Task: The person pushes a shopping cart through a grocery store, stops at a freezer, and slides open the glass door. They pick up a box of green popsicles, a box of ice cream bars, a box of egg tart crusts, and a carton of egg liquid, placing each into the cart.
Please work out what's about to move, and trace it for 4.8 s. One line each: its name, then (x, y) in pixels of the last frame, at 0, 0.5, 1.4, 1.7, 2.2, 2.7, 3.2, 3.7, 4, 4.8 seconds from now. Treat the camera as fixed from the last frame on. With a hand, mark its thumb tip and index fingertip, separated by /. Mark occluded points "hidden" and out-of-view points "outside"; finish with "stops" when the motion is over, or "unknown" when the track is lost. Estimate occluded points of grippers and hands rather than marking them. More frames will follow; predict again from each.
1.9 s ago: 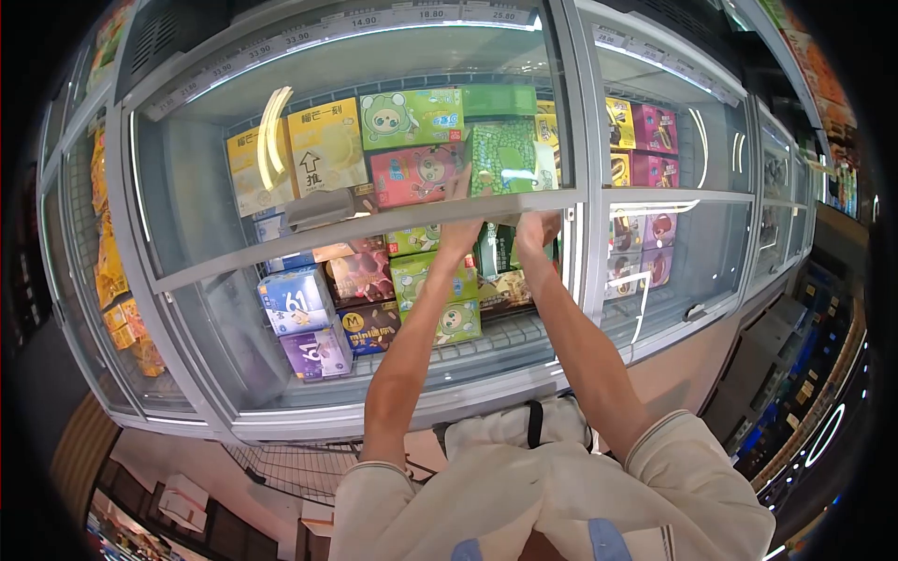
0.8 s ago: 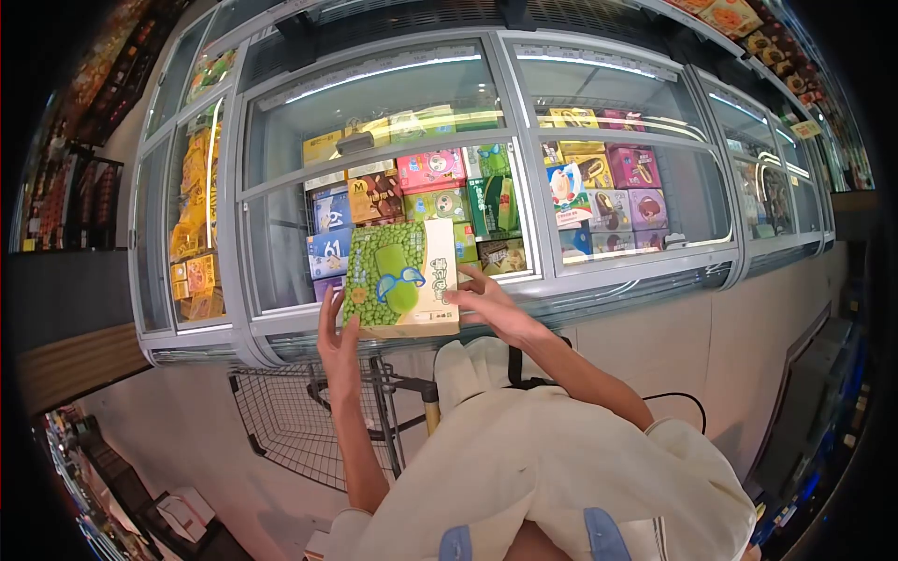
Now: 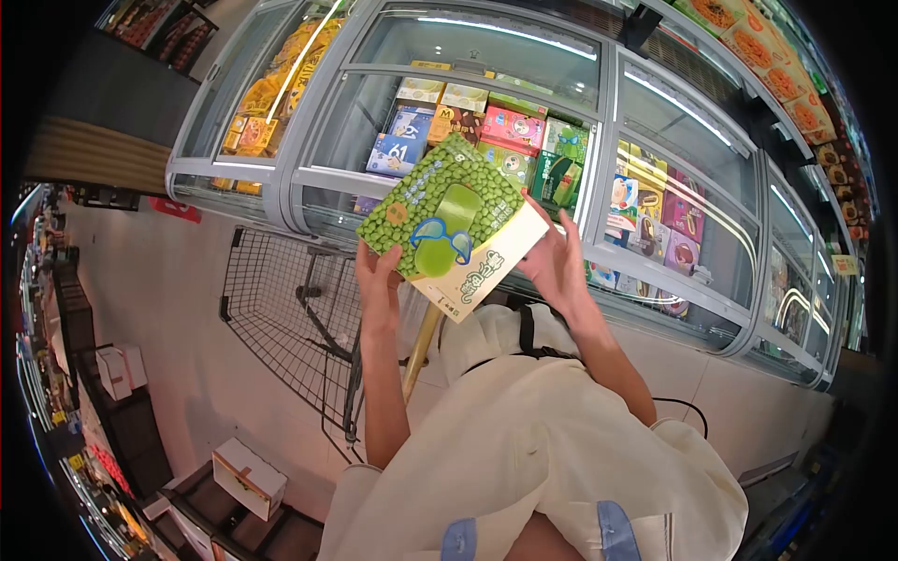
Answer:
green popsicle box: (452, 227) (500, 262) (543, 284) (542, 290) (536, 324) (396, 339) (265, 335) (279, 322) (259, 312) (347, 249)
left hand: (394, 245)/(377, 220) (419, 272)/(432, 252) (486, 272)/(500, 255) (468, 285)/(496, 257) (462, 329)/(470, 292) (342, 349)/(335, 327) (245, 359)/(251, 352) (264, 342)/(273, 334) (259, 323)/(268, 305) (350, 250)/(367, 226)
right hand: (558, 211)/(520, 202) (547, 258)/(525, 250) (599, 239)/(562, 236) (604, 243)/(574, 224) unknown

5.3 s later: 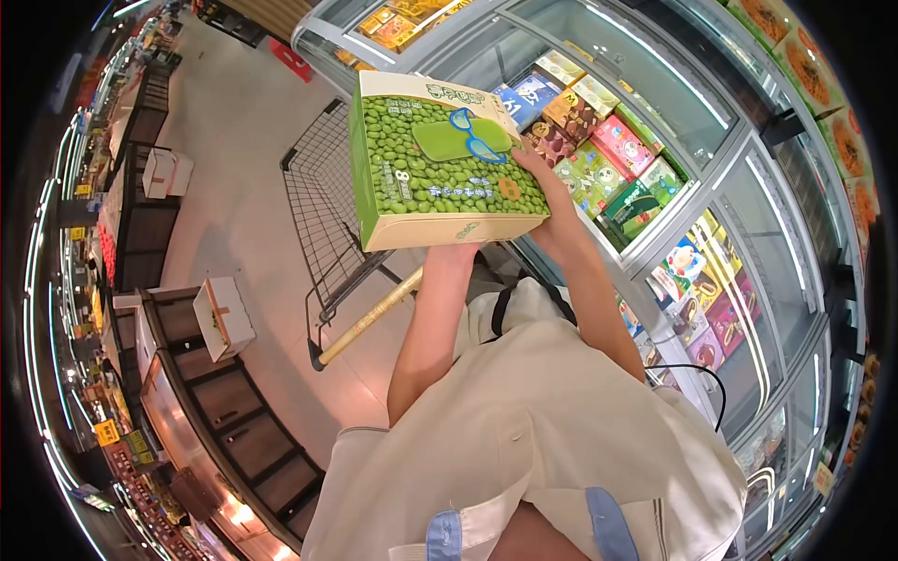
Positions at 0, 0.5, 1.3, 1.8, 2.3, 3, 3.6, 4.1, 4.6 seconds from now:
green popsicle box: (446, 158) (461, 159) (471, 171) (474, 145) (521, 166) (569, 210) (584, 212) (593, 223) (607, 254)
left hand: (435, 165)/(458, 156) (334, 189)/(379, 151) (410, 211)/(398, 186) (437, 218)/(426, 182) (425, 219)/(436, 188) (531, 230)/(518, 194) (575, 253)/(559, 208) (583, 265)/(567, 208) (580, 245)/(570, 210)
right hand: (520, 150)/(502, 134) (548, 143)/(537, 111) (618, 136)/(567, 118) (548, 174)/(543, 150) (600, 178)/(575, 162) (630, 216)/(607, 202) (636, 211)/(616, 202) (644, 220)/(615, 208) (636, 213)/(602, 209)

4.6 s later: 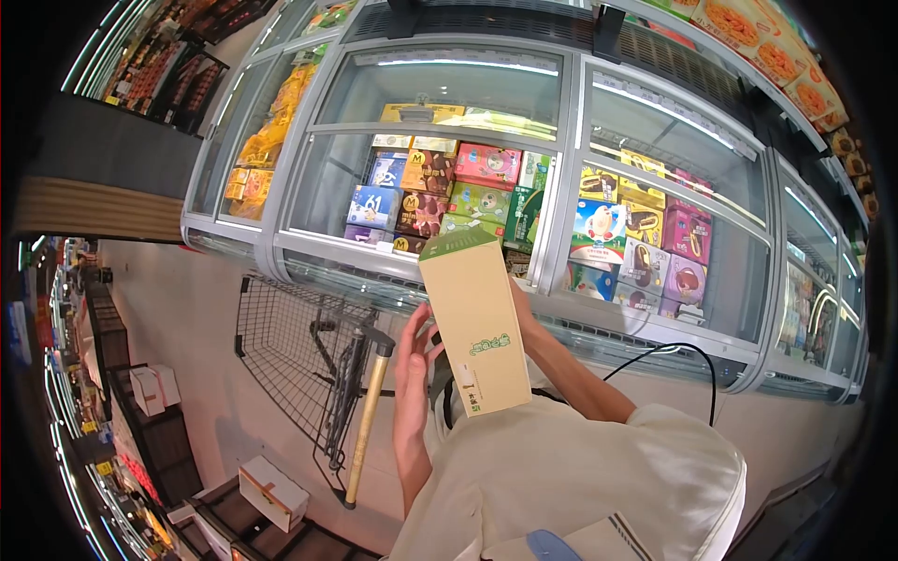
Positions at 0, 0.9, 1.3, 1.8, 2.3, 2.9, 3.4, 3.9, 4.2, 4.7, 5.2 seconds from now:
green popsicle box: (476, 320) (471, 330) (443, 308) (436, 315) (370, 334) (317, 352) (347, 361) (335, 364) stops
left hand: (416, 355)/(419, 308) (408, 340)/(436, 322) (392, 345)/(416, 322) (385, 347)/(396, 327) (323, 380)/(327, 359) (292, 378)/(299, 375) (323, 377)/(326, 379) (322, 370)/(321, 374) (317, 359)/(321, 354) (334, 366)/(329, 355) (342, 374)/(335, 364)
right hand: (487, 258)/(461, 272) (468, 273)/(445, 278) (477, 261)/(457, 256) (472, 257)/(448, 258) (350, 322)/(349, 291) (296, 339)/(298, 333) (337, 350)/(335, 347) (330, 364)/(329, 360) (277, 342)/(274, 337) (437, 160)/(444, 148) (395, 157)/(392, 146)

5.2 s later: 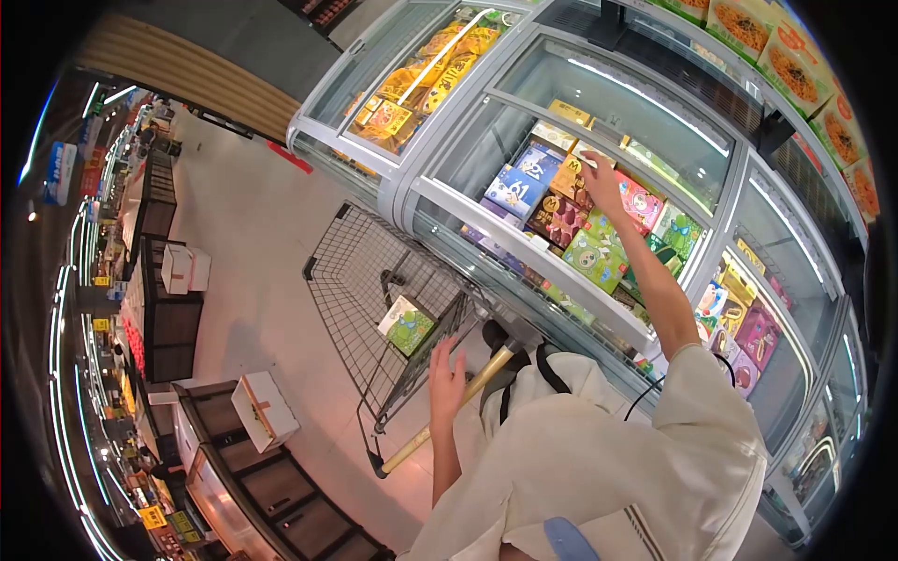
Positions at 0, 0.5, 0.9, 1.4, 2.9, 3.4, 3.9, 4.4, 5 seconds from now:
blue ice cream bar box: (514, 191) (514, 191) (514, 191) (517, 193) (457, 248) (452, 279) (493, 260) (485, 262) (484, 249)
left hand: (461, 353)/(453, 339) (491, 336)/(488, 320) (497, 285)/(496, 270) (515, 191)/(504, 178) (426, 283)/(394, 257) (409, 339)/(388, 306) (463, 317)/(422, 280) (453, 312)/(417, 284) (492, 325)/(413, 275)
right hand: (584, 165)/(583, 152) (538, 232)/(541, 226) (527, 210)/(538, 211) (520, 200)/(531, 208) (486, 219)/(483, 174) (486, 248)/(475, 204) (550, 222)/(536, 200) (538, 224)/(528, 203) (543, 222)/(527, 214)

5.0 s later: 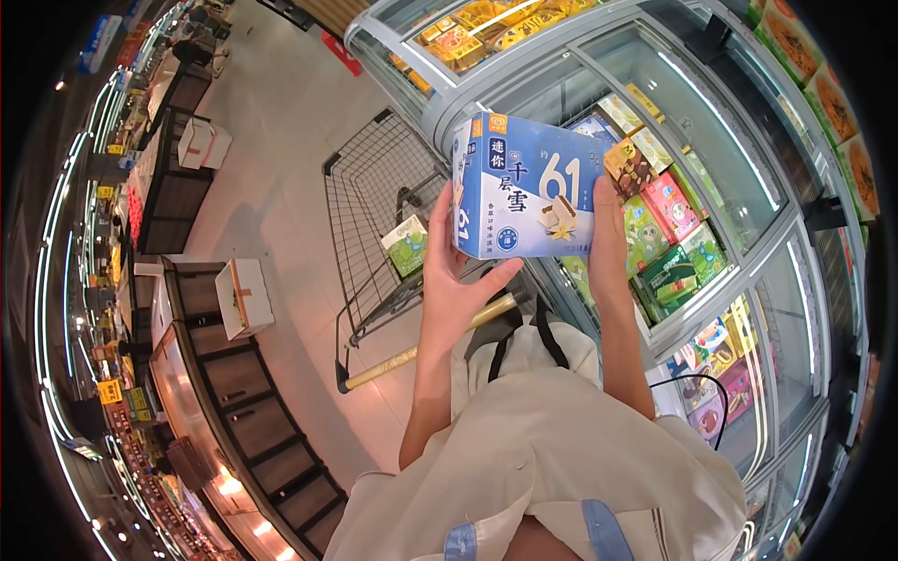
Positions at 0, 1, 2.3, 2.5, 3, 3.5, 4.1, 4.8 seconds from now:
blue ice cream bar box: (530, 187) (541, 208) (413, 255) (387, 272) (391, 239) (443, 219) (440, 219) (444, 224)
left hand: (522, 263)/(452, 185) (460, 233)/(482, 214) (351, 278)/(386, 261) (340, 285)/(368, 273) (354, 245)/(364, 238) (430, 226)/(423, 221) (435, 225)/(431, 222) (594, 172)/(600, 161)
right hand: (603, 181)/(584, 169) (542, 257)/(530, 233) (431, 287)/(400, 237) (415, 302)/(369, 284) (396, 226)/(407, 225) (442, 207)/(451, 199) (442, 223)/(448, 214) (622, 142)/(623, 134)

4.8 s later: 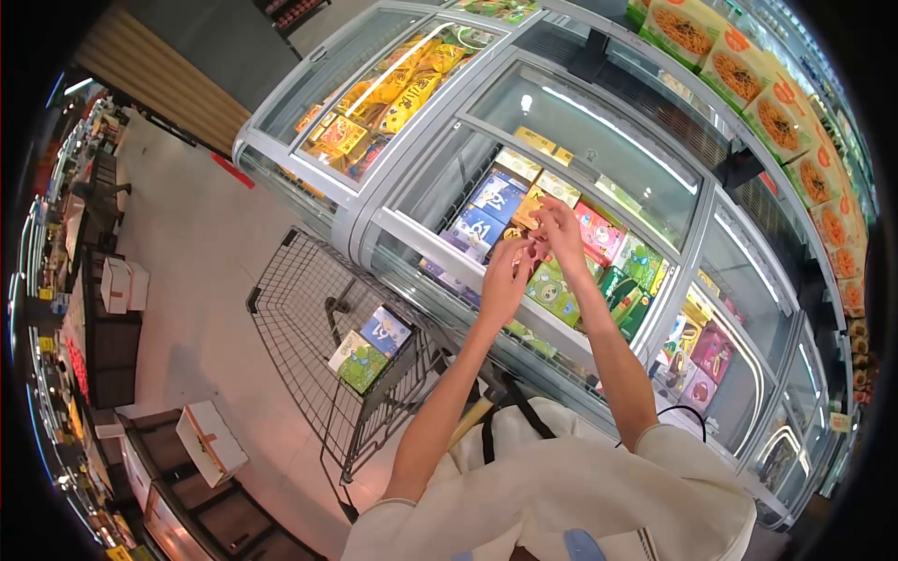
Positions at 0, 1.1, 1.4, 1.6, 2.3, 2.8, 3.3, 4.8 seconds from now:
wire shopping cart: (348, 351) (348, 351) (348, 351) (348, 351) (306, 327) (272, 295) (257, 276) (231, 241)
sliding glass freezer door: (592, 154) (548, 225) stops
left hand: (525, 256)/(527, 242) (541, 282)/(543, 257) (460, 368)/(447, 343) (375, 444)/(362, 432) (305, 404)/(291, 395) (251, 349)/(244, 342) (227, 312)/(224, 307) (196, 216)/(197, 212)
right hand: (542, 211)/(539, 201) (553, 280)/(548, 265) (509, 343)/(499, 329) (473, 376)/(457, 372) (343, 350)/(327, 326) (287, 298)/(279, 277) (262, 264)/(259, 245) (225, 200)/(221, 191)

